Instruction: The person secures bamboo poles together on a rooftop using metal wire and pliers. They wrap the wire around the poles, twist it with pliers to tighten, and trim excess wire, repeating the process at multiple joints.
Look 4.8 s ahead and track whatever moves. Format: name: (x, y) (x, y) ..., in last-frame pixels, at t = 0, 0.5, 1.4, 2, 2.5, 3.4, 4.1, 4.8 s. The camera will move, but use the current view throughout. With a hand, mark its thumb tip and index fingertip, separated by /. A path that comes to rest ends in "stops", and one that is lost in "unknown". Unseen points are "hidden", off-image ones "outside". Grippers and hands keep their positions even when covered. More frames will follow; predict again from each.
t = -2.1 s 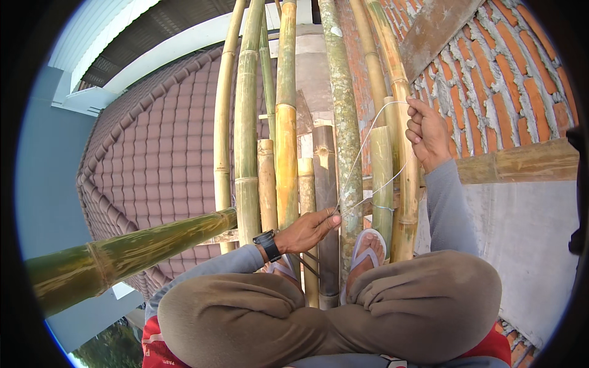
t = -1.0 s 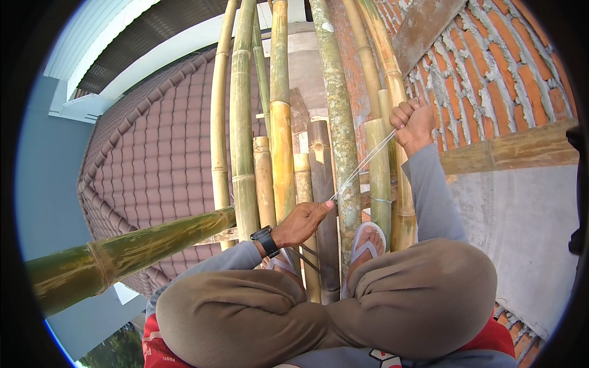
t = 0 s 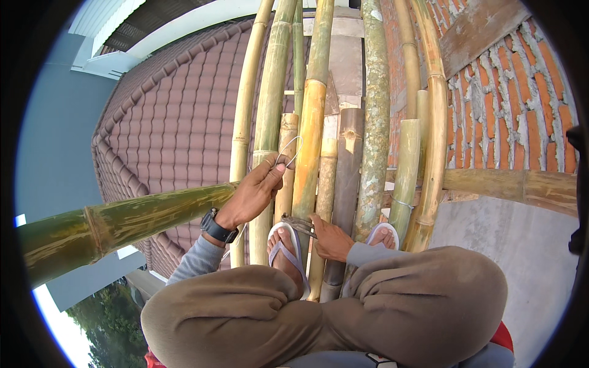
thin metal tie wire: (276, 166) (303, 190) (321, 214) (322, 218) (323, 217) (319, 218) (323, 214) (327, 220)
long-handled metal pliers: (304, 227) (374, 216) (356, 197) (356, 198) (356, 200) (368, 202) (355, 196) (363, 207)
left hand: (284, 163)/(290, 167) (308, 195)/(315, 191) (319, 209)/(320, 221) (320, 213)/(322, 212) (324, 225)/(321, 209) (325, 223)/(322, 226) (324, 224)/(317, 213) (327, 229)/(319, 221)
right hand: (318, 237)/(314, 220) (370, 220)/(367, 215) (383, 204)/(365, 180) (381, 208)/(368, 189) (379, 211)/(367, 190) (393, 215)/(382, 207) (381, 209)/(365, 188) (382, 214)/(367, 194)

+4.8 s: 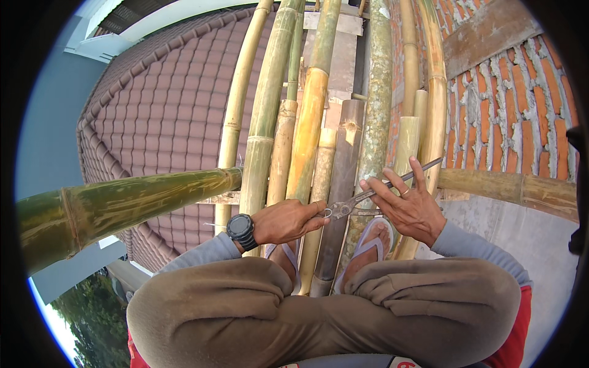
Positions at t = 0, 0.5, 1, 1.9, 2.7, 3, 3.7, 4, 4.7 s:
thin metal tie wire: (326, 213) (325, 214) (326, 214) (215, 221) (202, 239) (169, 246) (322, 23) (318, 83) (365, 79)
long-handled metal pliers: (368, 200) (366, 199) (361, 194) (346, 207) (335, 214) (313, 216) (399, 154) (405, 165) (401, 228)
left hand: (327, 222)/(316, 214) (327, 223)/(316, 216) (328, 222)/(320, 215) (309, 221)/(301, 214) (298, 225)/(296, 218) (276, 190)/(274, 190) (322, 29)/(349, 54) outside outside
right hand: (382, 208)/(368, 187) (381, 207)/(368, 190) (373, 207)/(362, 189) (360, 219)/(357, 204) (351, 220)/(350, 213) (333, 235)/(329, 225) (397, 167)/(397, 159) (402, 177)/(402, 168) (398, 241)/(397, 231)

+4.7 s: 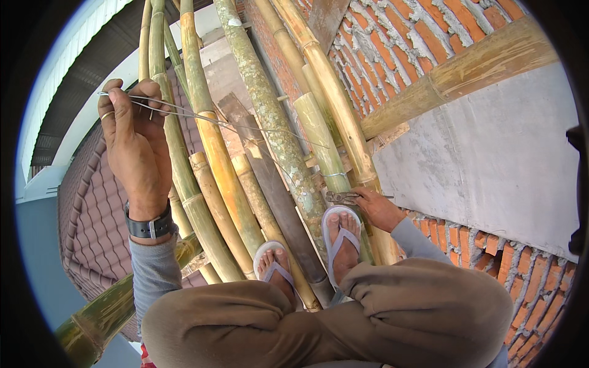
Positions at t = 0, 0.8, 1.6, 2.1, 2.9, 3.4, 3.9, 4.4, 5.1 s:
thin metal tie wire: (198, 117) (276, 156) (312, 161) (338, 166) (337, 211) (336, 239) (331, 233) (327, 228) hidden
long-handled metal pliers: (354, 198) (362, 208) stops
left hand: (114, 97)/(126, 80) (240, 141)/(241, 138) (240, 143)/(234, 142) (321, 172)/(327, 171) (295, 197)/(286, 195) (254, 167)/(249, 151) (254, 169)/(243, 144) (234, 135)/(231, 137) (240, 109)/(249, 119)
right hand: (363, 209)/(356, 201) (327, 174)/(317, 164) (316, 233)/(313, 223) (375, 166)/(367, 158) (319, 216)/(325, 214) (346, 225)/(340, 230) (342, 233)/(339, 237) (330, 215)/(327, 225) (308, 231)/(312, 228)

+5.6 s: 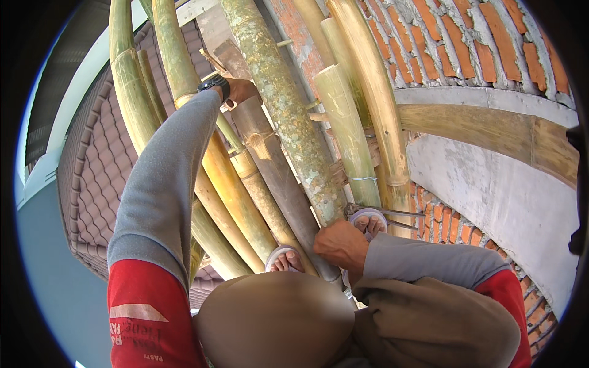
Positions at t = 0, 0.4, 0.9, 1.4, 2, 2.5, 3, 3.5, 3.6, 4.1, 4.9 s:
left hand: (256, 99)/(256, 99) (258, 100)/(256, 101) (252, 93)/(252, 95) (253, 79)/(253, 83) (243, 88)/(249, 91) (252, 94)/(260, 94) (241, 105)/(249, 105) (240, 98)/(248, 98) (238, 98)/(247, 98) (236, 95)/(245, 95) (234, 96)/(244, 96)
right hand: (327, 249)/(332, 246) (324, 246)/(330, 242) (322, 238)/(322, 230) (318, 237)/(321, 231) (316, 238)/(323, 235) (325, 236)/(329, 231) (314, 236)/(321, 232) (322, 235)/(325, 229) (323, 235)/(325, 230) (320, 240)/(324, 234) (327, 239)/(328, 234)

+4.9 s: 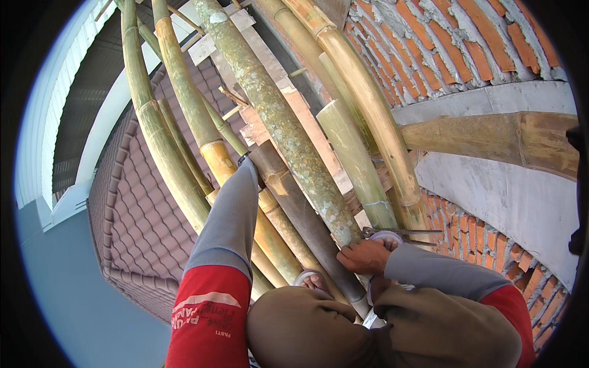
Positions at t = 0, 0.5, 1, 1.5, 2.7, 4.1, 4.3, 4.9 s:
left hand: (254, 135)/(264, 134) (242, 102)/(252, 104) (272, 155)/(266, 168) (269, 151)/(268, 167) (230, 102)/(228, 103) (238, 136)/(253, 146) (243, 134)/(266, 142) (248, 133)/(273, 135)
right hand: (350, 262)/(350, 257) (355, 260)/(353, 255) (357, 251)/(357, 247) (359, 250)/(354, 248) (318, 232)/(324, 232) (341, 249)/(342, 246) (345, 250)/(345, 247) (351, 256)/(346, 247)

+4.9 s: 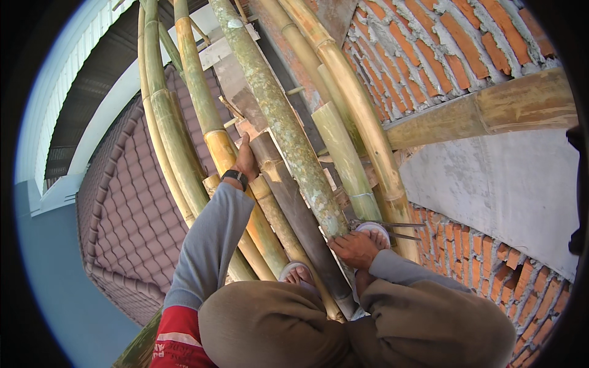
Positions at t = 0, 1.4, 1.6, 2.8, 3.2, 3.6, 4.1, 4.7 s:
left hand: (248, 129)/(270, 136) (244, 126)/(254, 132) (259, 159)/(250, 149) (328, 235)/(328, 227) (329, 236)/(327, 227) (314, 229)/(312, 219) (272, 175)/(267, 167) (262, 166)/(257, 165)
right hand: (338, 251)/(333, 243) (338, 250)/(333, 241) (338, 248)/(332, 240) (336, 240)/(342, 238) (341, 241)/(342, 237) (344, 245)/(341, 241) (342, 246)/(344, 244) (339, 247)/(342, 245)

